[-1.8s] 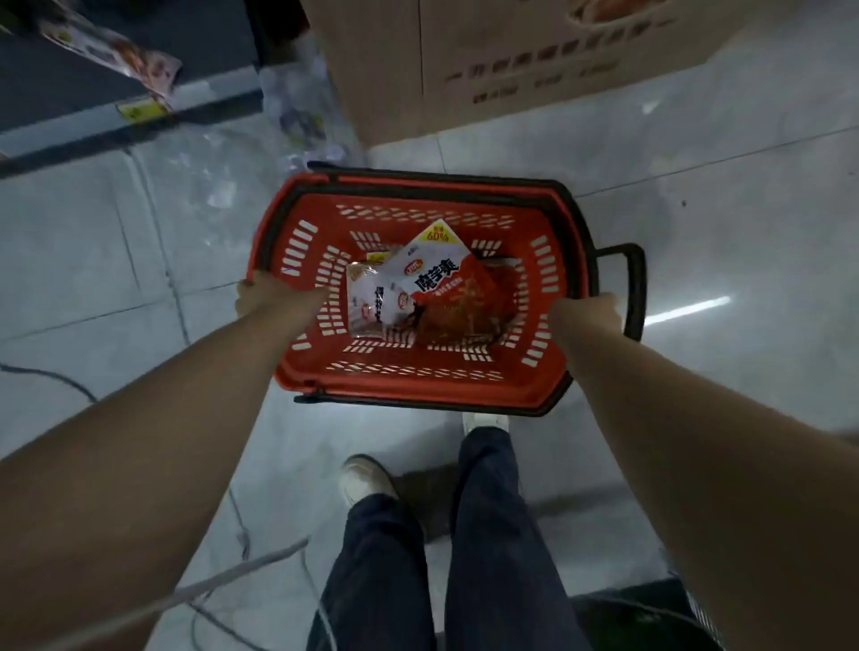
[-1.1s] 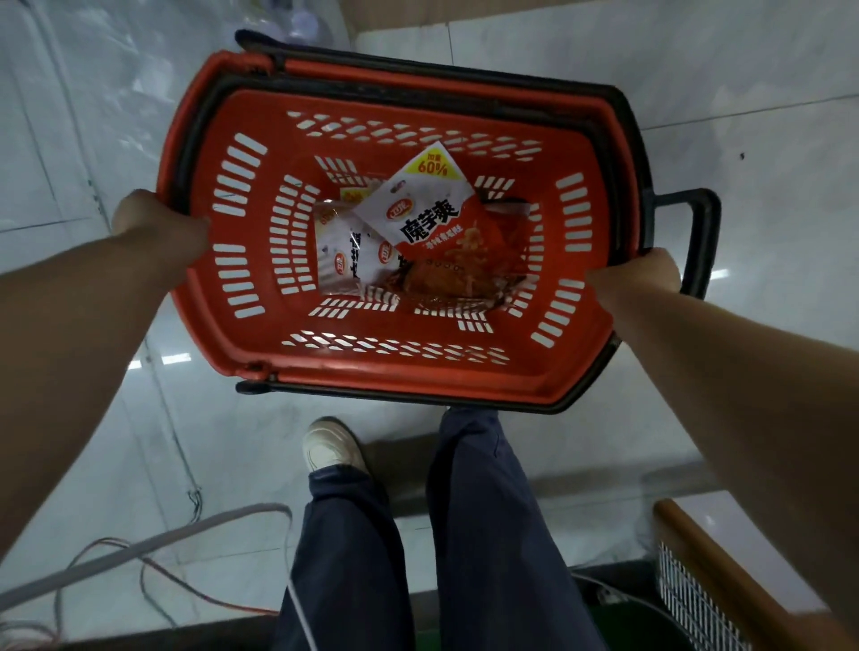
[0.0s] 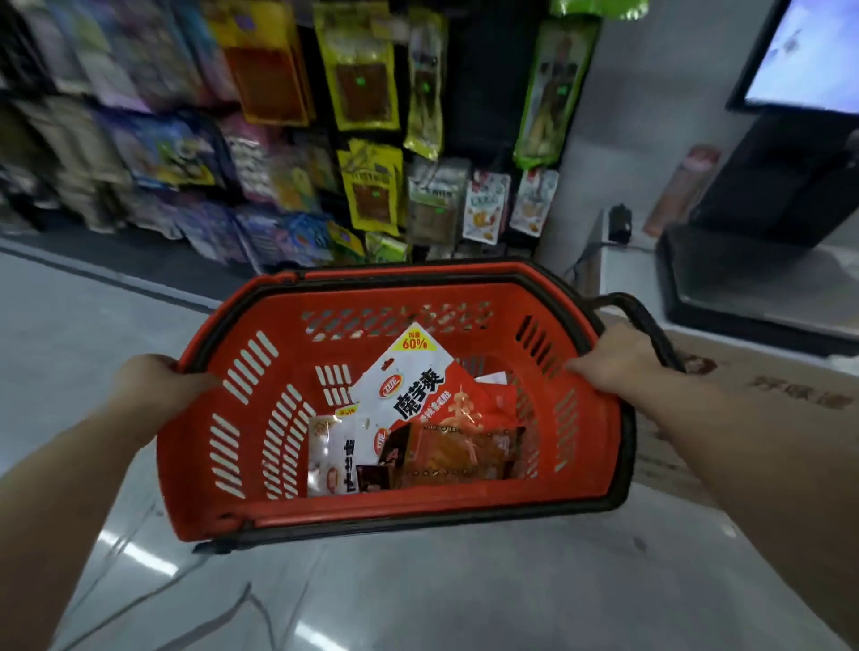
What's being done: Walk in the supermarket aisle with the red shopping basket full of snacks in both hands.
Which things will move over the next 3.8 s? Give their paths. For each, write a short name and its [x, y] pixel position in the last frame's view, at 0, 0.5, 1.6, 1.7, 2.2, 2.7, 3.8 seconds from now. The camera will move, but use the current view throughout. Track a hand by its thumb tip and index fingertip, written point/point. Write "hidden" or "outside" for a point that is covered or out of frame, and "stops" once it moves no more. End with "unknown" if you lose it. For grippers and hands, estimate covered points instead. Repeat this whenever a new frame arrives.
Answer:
red shopping basket: [400, 409] outside outside outside outside outside outside
left hand: [221, 384]/[195, 395] outside outside outside outside outside outside
right hand: [557, 362]/[587, 364] [190, 212]/[245, 197] outside outside outside outside outside

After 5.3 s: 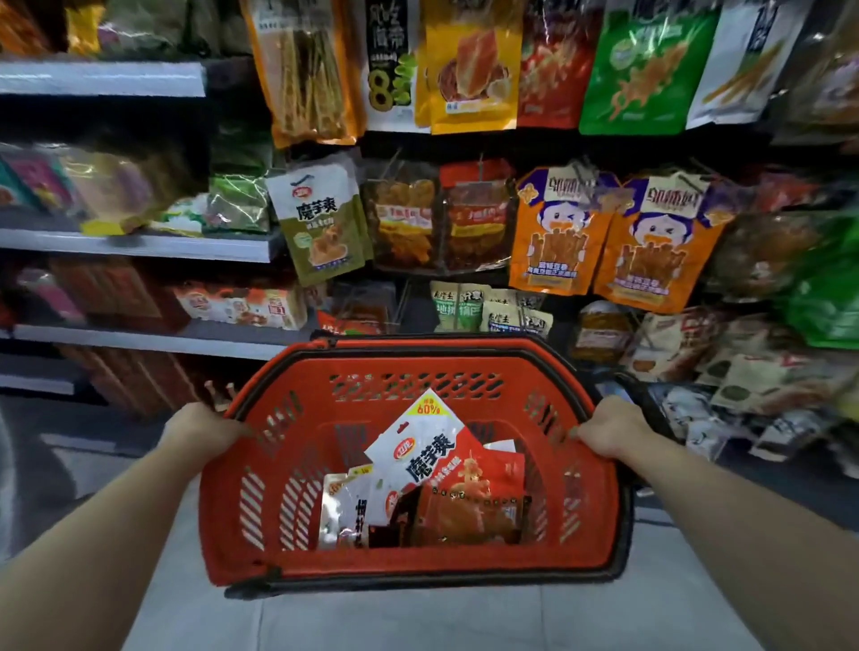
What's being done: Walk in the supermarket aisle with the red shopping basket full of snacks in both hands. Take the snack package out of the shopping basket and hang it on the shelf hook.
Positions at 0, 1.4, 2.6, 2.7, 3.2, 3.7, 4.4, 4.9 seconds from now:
red shopping basket: [419, 467] [430, 539] [423, 546] [423, 546] [423, 546] [423, 546] hidden hidden
clear spicy strip packet with red-black header: [463, 518] [463, 518] [423, 556] [422, 549] [422, 511] [411, 429] [414, 134] [492, 119]
left hand: [260, 431]/[228, 438] [348, 516]/[336, 519] [413, 583]/[415, 577] [413, 576]/[410, 569] [419, 514]/[421, 527] [409, 417]/[408, 434] [339, 31]/[356, 63] outside/[447, 27]
right hand: [560, 427]/[585, 438] [508, 548]/[528, 551] [432, 586]/[436, 586] [438, 571]/[439, 574] [443, 519]/[438, 525] [440, 427]/[437, 430] [425, 50]/[414, 77] outside/[526, 44]

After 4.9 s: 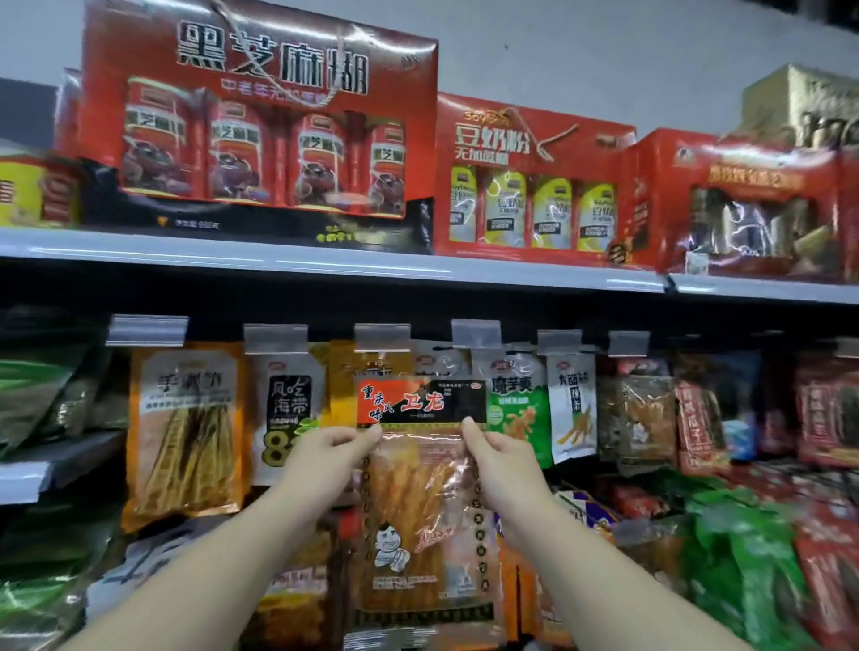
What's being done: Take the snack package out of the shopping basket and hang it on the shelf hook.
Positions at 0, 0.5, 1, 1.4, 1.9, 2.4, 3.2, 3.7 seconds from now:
clear spicy strip packet with red-black header: [423, 507] [631, 440] [703, 426] [708, 404] [714, 406] [714, 404] [687, 409] [672, 410]
left hand: [384, 425]/[386, 450] [579, 396]/[578, 412] [656, 377]/[656, 397] [664, 360]/[668, 372] [661, 366]/[658, 378] [665, 353]/[659, 366] [637, 354]/[636, 360] [623, 360]/[608, 365]
right hand: [465, 418]/[455, 455] [634, 389]/[628, 412] [715, 376]/[705, 384] [719, 363]/[702, 369] [717, 368]/[705, 373] [704, 362]/[698, 370] [679, 360]/[668, 367] [666, 367]/[675, 370]

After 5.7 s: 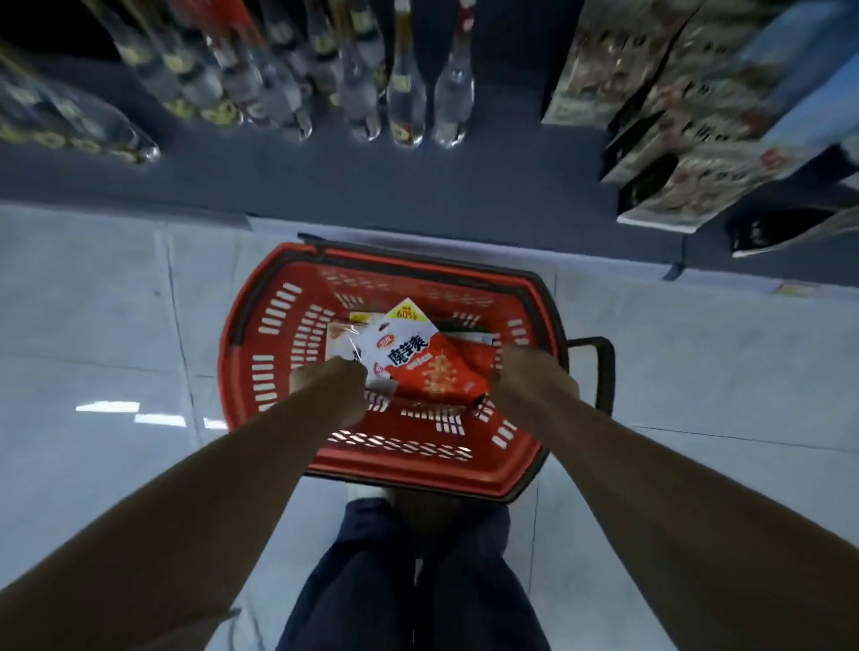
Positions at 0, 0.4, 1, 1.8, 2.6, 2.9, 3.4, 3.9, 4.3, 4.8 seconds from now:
clear spicy strip packet with red-black header: [429, 400] [429, 400] [422, 361] [454, 121] hidden hidden hidden hidden hidden hidden

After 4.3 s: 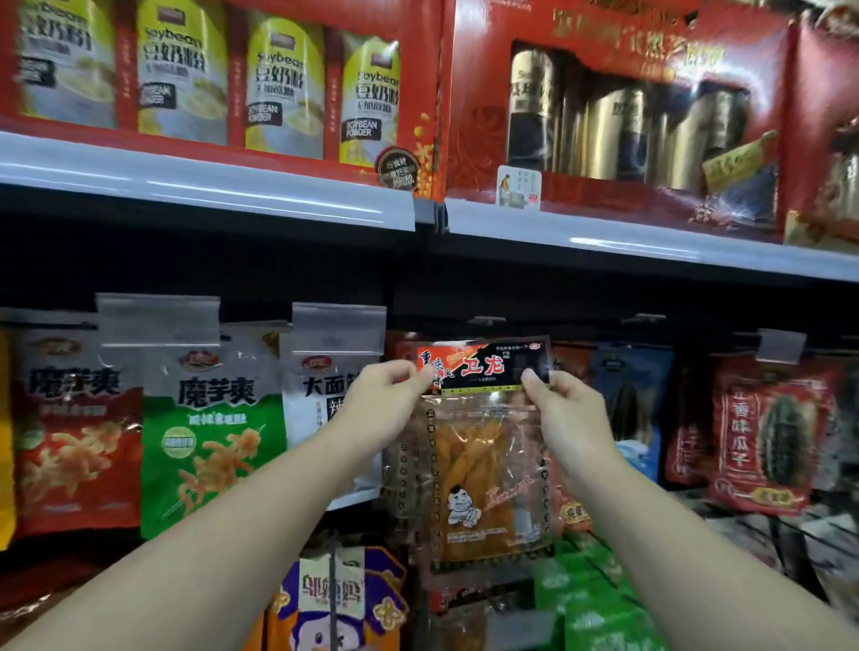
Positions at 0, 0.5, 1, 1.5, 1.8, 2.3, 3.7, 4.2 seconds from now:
clear spicy strip packet with red-black header: [486, 456] [476, 455] [459, 457] [464, 442] [466, 450] stops
left hand: [433, 362]/[421, 403] [426, 367]/[406, 402] [409, 362]/[410, 384] [414, 376]/[403, 392] [423, 409]/[402, 423] outside unknown
right hand: [526, 368]/[517, 382] [515, 377]/[509, 406] [495, 371]/[500, 389] [502, 397]/[516, 382] [490, 427]/[487, 404] [389, 621]/[408, 587] unknown

